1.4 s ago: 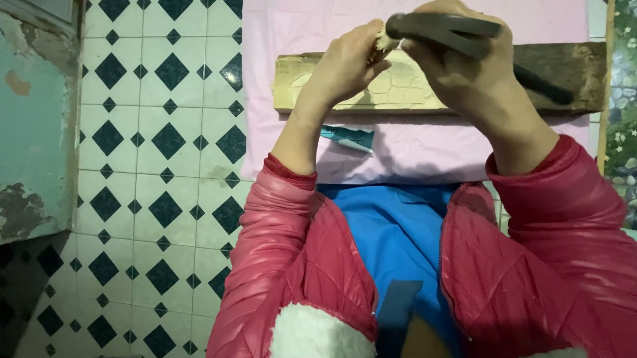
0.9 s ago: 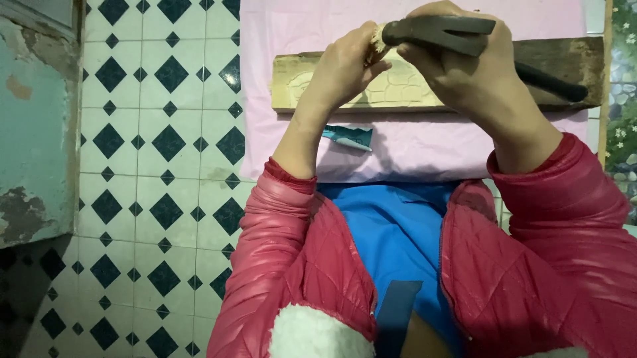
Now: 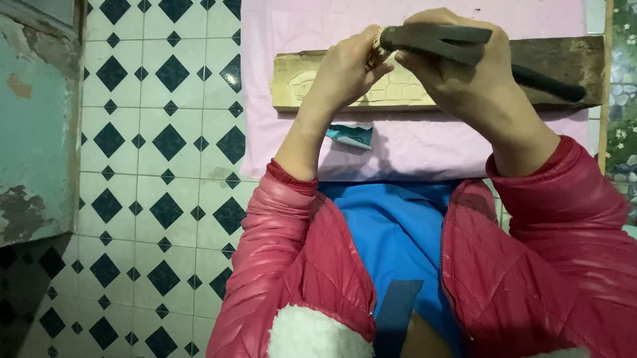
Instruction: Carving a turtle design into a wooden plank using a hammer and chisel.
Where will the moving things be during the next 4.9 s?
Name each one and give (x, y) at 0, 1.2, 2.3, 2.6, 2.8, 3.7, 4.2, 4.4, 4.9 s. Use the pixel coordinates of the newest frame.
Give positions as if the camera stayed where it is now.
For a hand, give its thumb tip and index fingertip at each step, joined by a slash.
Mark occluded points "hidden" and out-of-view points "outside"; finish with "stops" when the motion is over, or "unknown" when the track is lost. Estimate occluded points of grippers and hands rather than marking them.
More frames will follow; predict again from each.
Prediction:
black claw hammer: (443, 41) (436, 34) (418, 51) (423, 48) (418, 45) (416, 49) (416, 48) (421, 47) (421, 47)
chisel with frayed wooden handle: (377, 47) (371, 44) (359, 62) (357, 64) (355, 61) (354, 64) (356, 65) stops
left hand: (390, 67)/(382, 44) (384, 66)/(371, 47) (368, 78)/(366, 64) (365, 80)/(355, 68) (364, 81)/(359, 66) (361, 82)/(357, 67) (367, 81)/(361, 70) (375, 85)/(372, 57) (377, 78)/(366, 69)
right hand: (396, 46)/(407, 22) (392, 44)/(402, 20) (375, 59)/(386, 35) (379, 61)/(390, 32) (373, 61)/(383, 32) (372, 62)/(383, 34) (379, 59)/(389, 34) stops

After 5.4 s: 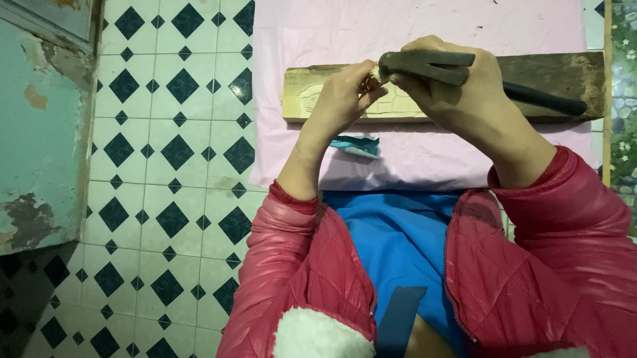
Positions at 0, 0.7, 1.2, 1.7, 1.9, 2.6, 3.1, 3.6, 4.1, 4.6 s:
black claw hammer: (431, 64) (435, 64) (436, 60) (437, 60) (433, 63) (425, 67) (426, 65) (399, 61) (406, 61) (415, 66)
chisel with frayed wooden handle: (372, 79) (376, 76) (377, 76) (378, 74) (376, 77) (370, 78) (362, 74) (350, 77) (359, 80) (359, 78)
left hand: (386, 91)/(377, 83) (384, 92)/(376, 81) (386, 91)/(375, 84) (385, 89)/(373, 83) (386, 88)/(374, 83) (379, 90)/(375, 78) (372, 90)/(366, 78) (365, 90)/(357, 83) (369, 94)/(368, 80) (370, 94)/(362, 84)
right hand: (392, 74)/(405, 49) (391, 75)/(404, 48) (398, 71)/(407, 52) (392, 71)/(404, 47) (393, 73)/(403, 47) (383, 78)/(392, 51) (383, 76)/(391, 49) (363, 78)/(370, 60) (367, 73)/(375, 53) (377, 78)/(383, 59)

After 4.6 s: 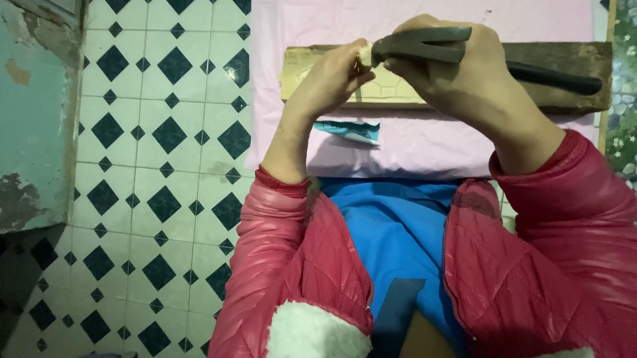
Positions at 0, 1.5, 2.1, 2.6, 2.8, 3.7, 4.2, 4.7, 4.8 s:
black claw hammer: (427, 44) (402, 44) (399, 42) (400, 39) (425, 33) (373, 45) (408, 24) (416, 4) (414, 1)
chisel with frayed wooden handle: (364, 58) (353, 58) (347, 57) (337, 49) (326, 50) (335, 73) (347, 37) (350, 44) (349, 43)
left hand: (375, 76)/(367, 64) (364, 74)/(361, 63) (357, 74)/(354, 63) (354, 70)/(343, 53) (354, 65)/(332, 49) (350, 69)/(343, 49) (366, 55)/(353, 31) (371, 44)/(359, 35) (371, 44)/(358, 33)
right hand: (385, 56)/(392, 35) (364, 55)/(370, 33) (358, 57)/(369, 34) (364, 54)/(369, 33) (380, 49)/(384, 26) (337, 56)/(346, 33) (367, 41)/(374, 19) (371, 21)/outside (367, 17)/outside

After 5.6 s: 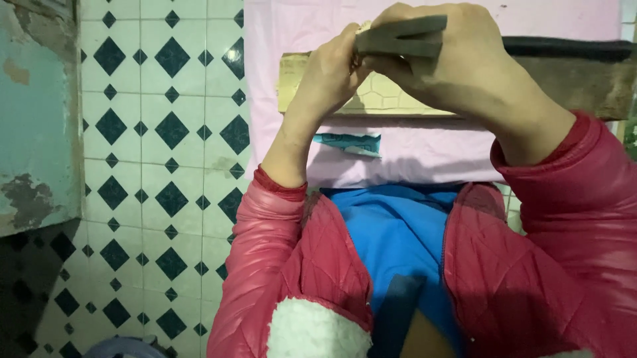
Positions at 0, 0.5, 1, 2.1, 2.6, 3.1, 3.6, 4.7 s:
black claw hammer: (405, 38) (420, 33) (400, 35) (400, 36) (445, 39) (441, 35) (415, 50) (404, 46)
chisel with frayed wooden handle: (359, 45) (357, 53) (357, 61) (367, 70) (374, 59) (359, 57) (350, 69) (352, 78)
left hand: (376, 61)/(362, 47) (377, 65)/(364, 47) (377, 64)/(365, 53) (389, 73)/(376, 65) (385, 72)/(368, 69) (371, 78)/(358, 70) (370, 87)/(347, 79) (368, 89)/(357, 75)
right hand: (365, 55)/(371, 32) (372, 53)/(378, 34) (358, 46)/(368, 38) (375, 53)/(379, 40) (397, 56)/(402, 31) (393, 55)/(391, 36) (367, 73)/(368, 46) (364, 67)/(365, 44)

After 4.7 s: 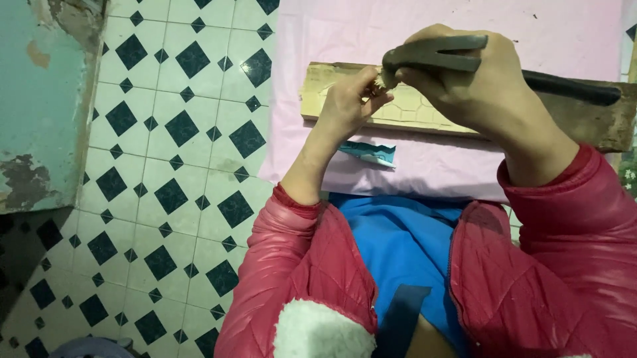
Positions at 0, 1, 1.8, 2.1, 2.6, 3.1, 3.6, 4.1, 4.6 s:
black claw hammer: (440, 52) (469, 58) (440, 76) (437, 65) (427, 60) (416, 62) (420, 76) (410, 72) (423, 76)
chisel with frayed wooden handle: (379, 84) (357, 74) (383, 91) (378, 83) (357, 86) (363, 91) (360, 92) (359, 94) (365, 93)
left hand: (393, 96)/(384, 81) (372, 88)/(364, 75) (385, 101)/(391, 88) (384, 98)/(382, 85) (375, 101)/(363, 84) (377, 100)/(370, 75) (374, 107)/(372, 74) (375, 105)/(375, 75) (375, 105)/(377, 81)
right hand: (400, 68)/(403, 47) (420, 74)/(431, 47) (399, 84)/(409, 56) (395, 77)/(401, 56) (381, 79)/(385, 52) (373, 79)/(373, 54) (379, 90)/(384, 65) (373, 88)/(379, 70) (378, 92)/(385, 61)

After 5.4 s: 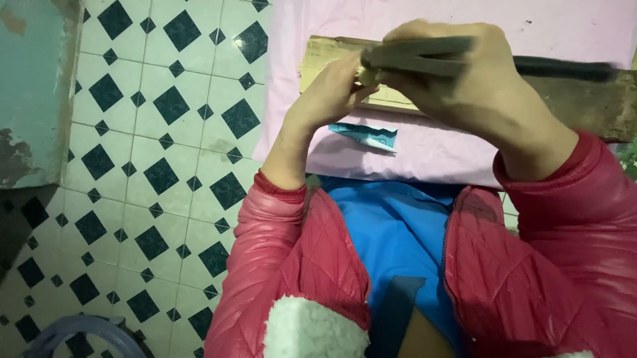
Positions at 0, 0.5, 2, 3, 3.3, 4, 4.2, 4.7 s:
black claw hammer: (422, 56) (429, 57) (419, 71) (399, 50) (417, 49) (395, 39) (392, 35) (390, 33)
chisel with frayed wooden handle: (365, 76) (356, 71) (358, 69) (344, 59) (346, 52) (344, 67) (340, 64) (346, 66)
left hand: (378, 88)/(385, 55) (369, 86)/(375, 64) (373, 87)/(385, 55) (356, 78)/(356, 66) (357, 74)/(352, 61) (362, 71)/(352, 50) (359, 70)/(352, 48) (363, 69)/(349, 68)
right hand: (375, 70)/(387, 44) (383, 76)/(390, 46) (376, 81)/(382, 54) (360, 66)/(369, 47) (376, 68)/(383, 42) (350, 61)/(359, 31) (347, 61)/(353, 30) (350, 59)/(355, 28)

